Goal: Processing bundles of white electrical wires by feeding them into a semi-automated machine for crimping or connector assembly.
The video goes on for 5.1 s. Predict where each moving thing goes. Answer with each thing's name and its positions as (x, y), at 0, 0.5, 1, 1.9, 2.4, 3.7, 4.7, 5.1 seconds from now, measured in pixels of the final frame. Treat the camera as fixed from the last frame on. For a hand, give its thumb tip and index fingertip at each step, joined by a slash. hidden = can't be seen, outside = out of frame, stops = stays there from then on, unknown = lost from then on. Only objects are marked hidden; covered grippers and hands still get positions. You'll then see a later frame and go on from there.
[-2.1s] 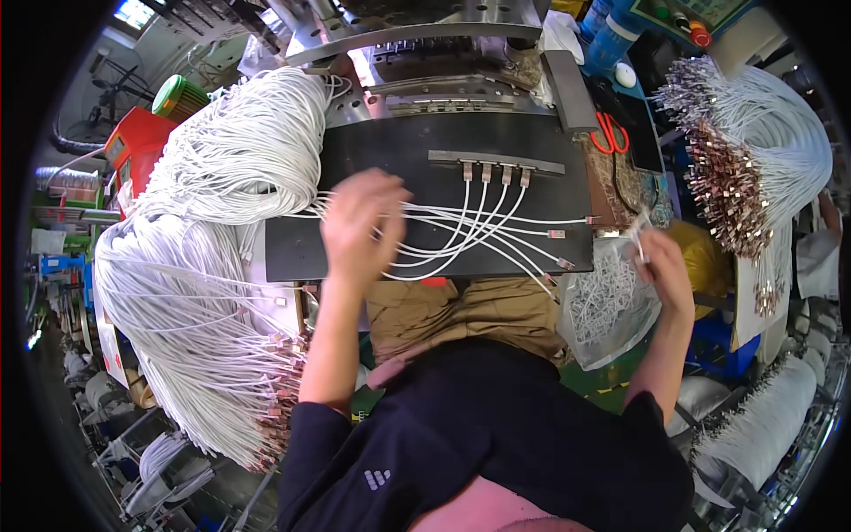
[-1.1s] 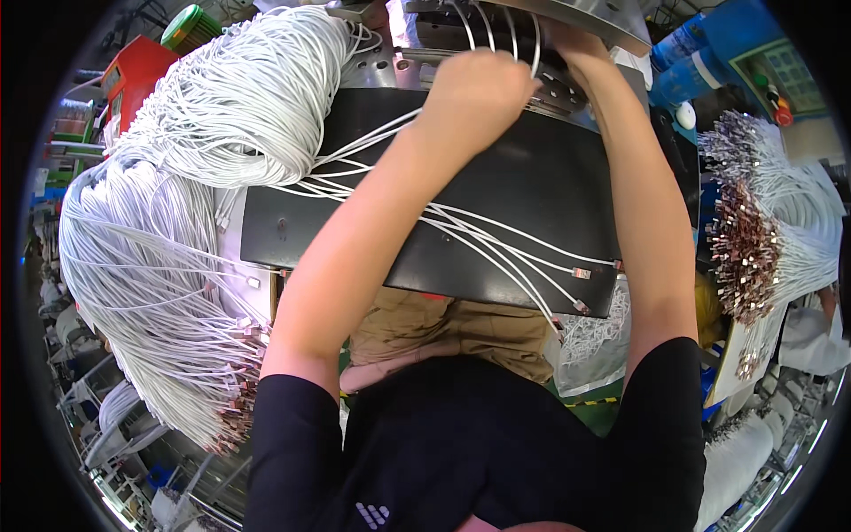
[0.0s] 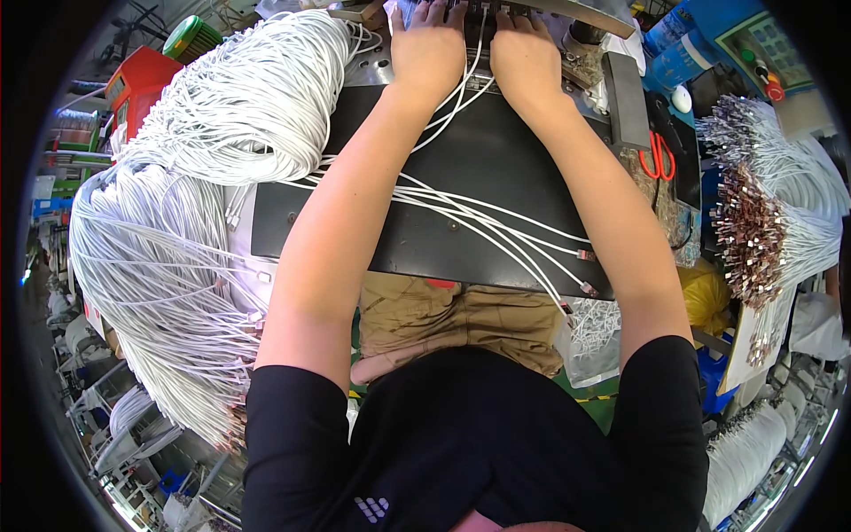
gray metal connector jig bar: (488, 82) (488, 82) (488, 82) (488, 82) (488, 82) (508, 101) (507, 111) (524, 113)
bunch of four white cables: (455, 96) (435, 117) stops
bunch of four white cables: (499, 231) (499, 231) (499, 231) (499, 231) (503, 235) (449, 209) (463, 211) (470, 209)
left hand: (454, 31)/(451, 6) (369, 285)/(389, 294) (334, 263)/(344, 264) (438, 249)/(475, 211) (454, 216)/(466, 207) (492, 124)/(496, 130) (521, 137)/(513, 154) (494, 125)/(498, 145)
right hand: (499, 36)/(497, 12) (613, 293)/(613, 297) (554, 324)/(545, 310) (587, 300)/(593, 260) (525, 266)/(536, 241) (524, 131)/(521, 89) (524, 137)/(514, 117) (529, 137)/(537, 121)

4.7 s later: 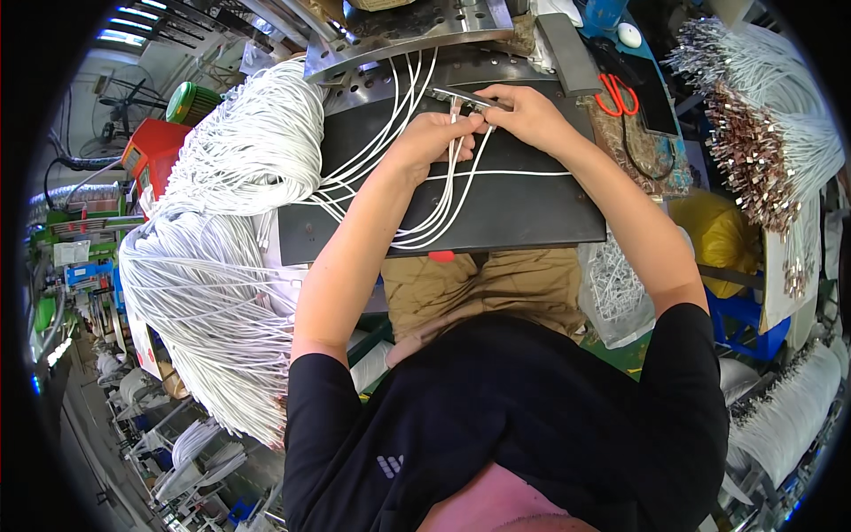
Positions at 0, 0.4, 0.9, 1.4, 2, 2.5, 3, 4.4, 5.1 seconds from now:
gray metal connector jig bar: (471, 98) (484, 96) (484, 95) (482, 99) (478, 108) (478, 109) (471, 124) (471, 124) hidden
bunch of four white cables: (394, 126) (394, 126) (394, 126) (394, 126) (394, 126) (394, 126) (404, 109) hidden hidden
bunch of four white cables: (449, 193) (456, 190) (456, 181) (457, 183) (462, 190) (463, 190) (472, 197) (481, 195) (422, 72)
left hand: (480, 116)/(483, 133) (454, 113)/(469, 130) (442, 110)/(460, 117) (463, 121)/(471, 135) (460, 131)/(455, 146) (462, 131)/(459, 147) (403, 73)/(382, 72) (475, 200)/(474, 177) (451, 58)/(435, 68)
right hand: (488, 115)/(478, 101) (491, 114)/(499, 99) (491, 114)/(496, 100) (491, 120)/(492, 104) (495, 129)/(493, 115) (497, 132)/(495, 116) (507, 87)/(506, 80) (510, 84)/(499, 60) outside

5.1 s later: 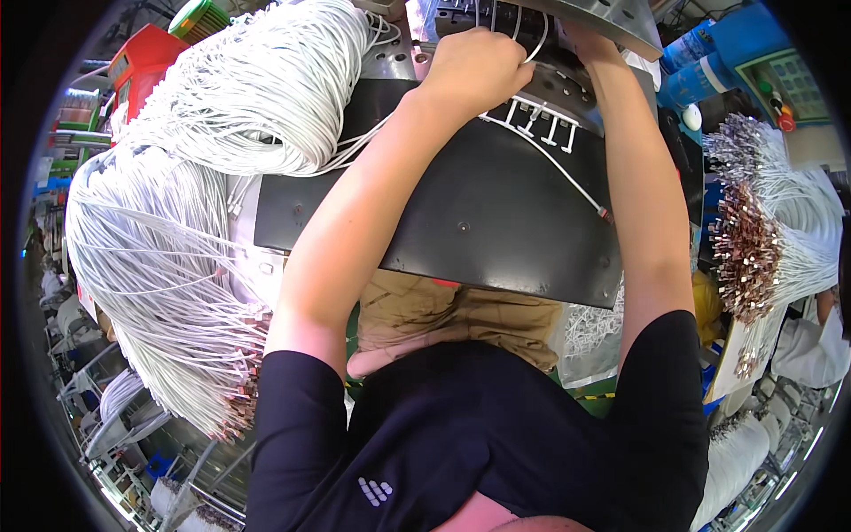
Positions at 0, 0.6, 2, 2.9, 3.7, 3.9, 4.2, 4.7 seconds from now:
bunch of four white cables: (481, 66) (466, 100) (380, 89) stops
single white cable: (548, 156) (548, 156) (548, 156) (548, 156) (548, 156) (548, 156) (548, 156) (476, 132)
large looped bundle of white cables: (263, 96) (263, 96) (263, 96) (263, 96) (235, 90) (228, 82) (201, 76) (209, 80)
left hand: (528, 69)/(502, 70) (473, 31)/(474, 1) (341, 260)/(359, 263) (321, 246)/(332, 240) (294, 118)/(287, 81) (291, 108)/(274, 79) (277, 46)/(258, 34) (336, 83)/(303, 65)
right hand: outside (487, 40)/(507, 3) (536, 311)/(533, 303) (531, 285)/(526, 280) (315, 132)/(335, 73) (309, 127)/(338, 95) (280, 54)/(306, 36) (527, 186)/(541, 174)

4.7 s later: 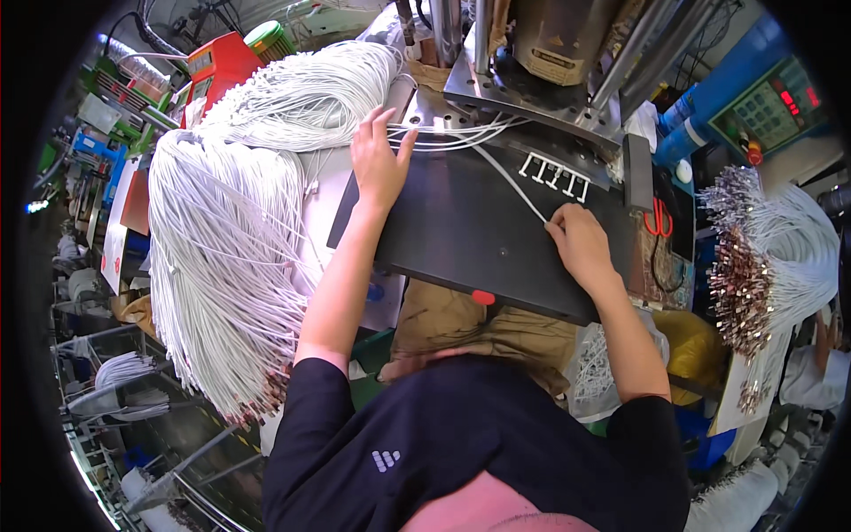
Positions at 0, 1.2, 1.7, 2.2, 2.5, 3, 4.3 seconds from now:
long bundle of white cables with copper plugs: hidden (228, 218) (213, 196) (319, 11) outside hidden (441, 173)
left hand: (413, 132)/(389, 112) (187, 130)/(163, 149) (143, 93)/(149, 94) (156, 35)/outside (121, 184)/(347, 22) unknown
right hand: (550, 228)/(561, 219) (653, 322)/(654, 314) (621, 299)/(614, 287) (254, 131)/(325, 12) (514, 0)/outside unknown

